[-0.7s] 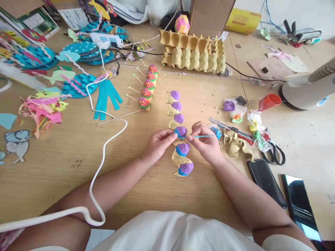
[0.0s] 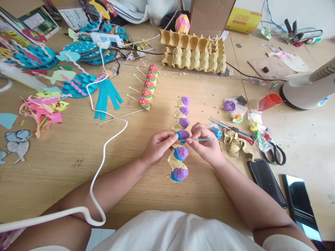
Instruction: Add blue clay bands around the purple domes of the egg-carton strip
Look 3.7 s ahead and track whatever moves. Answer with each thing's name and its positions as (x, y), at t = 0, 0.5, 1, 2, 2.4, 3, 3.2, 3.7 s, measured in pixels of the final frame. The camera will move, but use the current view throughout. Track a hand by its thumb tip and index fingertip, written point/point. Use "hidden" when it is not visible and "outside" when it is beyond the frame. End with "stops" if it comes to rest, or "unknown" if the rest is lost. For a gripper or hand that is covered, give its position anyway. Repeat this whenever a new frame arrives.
egg-carton strip with purple domes: (182, 137) (181, 136) (182, 137) (181, 136) (181, 136) (180, 134) (181, 131) (181, 129)
thin blue sculpting tool: (201, 139) (201, 140) (201, 140) (201, 139) (201, 139) (202, 140) (208, 129) (198, 138)
left hand: (177, 135)/(178, 139) (177, 135)/(178, 140) (178, 135)/(180, 140) (178, 138)/(178, 145) (177, 138)/(178, 144) (177, 136)/(179, 140) (176, 133)/(178, 137) (174, 131)/(179, 132)
right hand: (186, 139)/(194, 143) (186, 140)/(193, 143) (186, 139)/(193, 143) (188, 136)/(195, 141) (188, 136)/(195, 141) (191, 136)/(197, 140) (206, 123)/(199, 123) (187, 136)/(186, 134)

